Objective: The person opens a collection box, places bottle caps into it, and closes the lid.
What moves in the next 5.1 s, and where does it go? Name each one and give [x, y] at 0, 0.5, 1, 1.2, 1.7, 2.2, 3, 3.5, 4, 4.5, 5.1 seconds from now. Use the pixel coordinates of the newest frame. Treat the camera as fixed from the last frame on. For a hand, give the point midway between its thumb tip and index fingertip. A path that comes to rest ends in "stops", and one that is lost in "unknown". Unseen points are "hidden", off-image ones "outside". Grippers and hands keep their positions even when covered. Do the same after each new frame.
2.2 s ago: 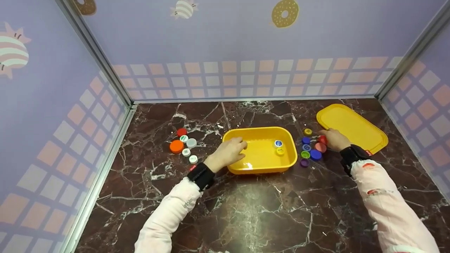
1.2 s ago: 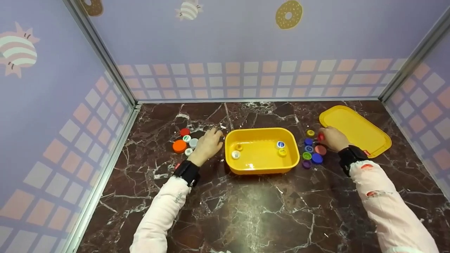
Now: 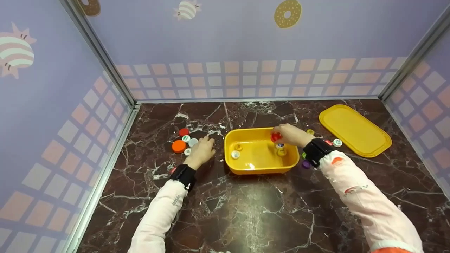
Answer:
translucent white bottle cap: [193, 142] [193, 142] [193, 142] [193, 142] hidden hidden hidden hidden [202, 134] [220, 129] [240, 146]
left hand: [211, 145] [210, 146] [207, 147] [206, 146] [200, 144] [196, 142] [197, 139] [199, 139] [202, 136] [216, 126] [239, 144]
right hand: [270, 137] [267, 139] [269, 135] [270, 133] [283, 128] [296, 129] [307, 134] [311, 137] [317, 141] [321, 142] [325, 144]

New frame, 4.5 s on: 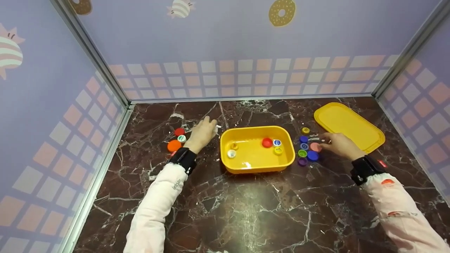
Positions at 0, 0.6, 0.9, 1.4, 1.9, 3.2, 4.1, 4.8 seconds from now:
translucent white bottle cap: [216, 129] [236, 145] [237, 154] [238, 163] stops
pink bottle cap: [316, 147] [316, 147] [316, 147] [316, 147] [316, 147] [315, 146] [318, 147] [306, 134]
left hand: [212, 126] [235, 144] [237, 154] [235, 158] [238, 159] [233, 145] [225, 139] [203, 141]
right hand: [317, 140] [320, 142] [320, 143] [321, 144] [322, 144] [310, 147] [313, 145] [301, 133]

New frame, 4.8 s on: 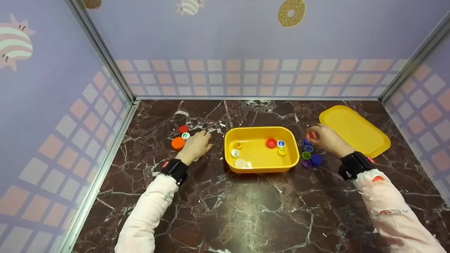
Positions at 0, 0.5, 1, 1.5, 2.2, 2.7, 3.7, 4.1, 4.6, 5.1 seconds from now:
pink bottle cap: [311, 136] [299, 136] [287, 144] [281, 152] [280, 161] stops
small white bottle cap: [195, 157] [195, 157] [195, 157] [195, 157] [195, 157] [195, 158] [203, 149] [211, 142] [224, 139] hidden
left hand: [207, 139] [193, 147] [187, 151] [189, 152] [194, 154] [194, 154] [201, 146] [209, 140] [221, 137] [236, 140]
right hand: [305, 135] [291, 136] [280, 144] [275, 153] [276, 153] [274, 152] [285, 141] [293, 136] [302, 135] [312, 137]

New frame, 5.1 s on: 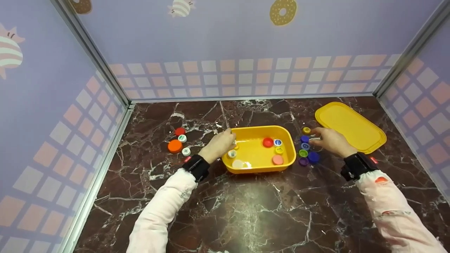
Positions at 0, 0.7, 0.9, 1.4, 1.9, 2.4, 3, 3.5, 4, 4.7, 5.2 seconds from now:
large blue bottle cap: [314, 157] [314, 157] [314, 157] [314, 157] [314, 157] [312, 156] [312, 153] [313, 149] [309, 141] [291, 139] [278, 141]
left hand: [232, 141] [242, 150] [244, 152] [248, 156] [246, 154] [238, 147] [226, 139] [212, 134] [204, 141] [197, 148] [192, 149]
right hand: [308, 135] [321, 141] [321, 143] [320, 144] [313, 148] [309, 153] [307, 151] [308, 147] [303, 139] [286, 138] [274, 141]

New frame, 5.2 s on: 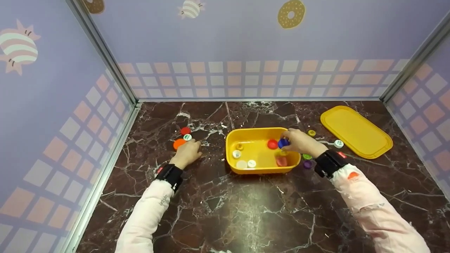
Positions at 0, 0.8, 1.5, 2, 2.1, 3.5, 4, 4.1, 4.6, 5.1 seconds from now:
large blue bottle cap: [283, 143] [276, 149] [273, 154] stops
small white bottle cap: hidden hidden hidden hidden hidden [200, 148] [207, 144] [208, 144] [214, 142] [224, 139]
left hand: [197, 148] [197, 148] [196, 147] [194, 147] [194, 147] [196, 144] [203, 141] [204, 140] [209, 138] [220, 137]
right hand: [279, 143] [271, 148] [275, 146] [277, 144] [277, 144] [298, 132] [306, 136] [306, 137] [312, 140] [312, 141]

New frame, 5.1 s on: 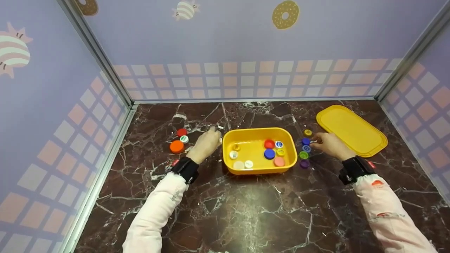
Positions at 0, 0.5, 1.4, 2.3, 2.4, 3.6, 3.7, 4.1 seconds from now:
small white bottle cap: [220, 140] [236, 144] [255, 155] [259, 163] [260, 164] stops
left hand: [217, 138] [233, 143] [252, 152] [256, 159] [256, 161] [250, 152] [248, 151] [240, 143]
right hand: [308, 140] [308, 141] [310, 143] [310, 144] [310, 144] [303, 146] stops

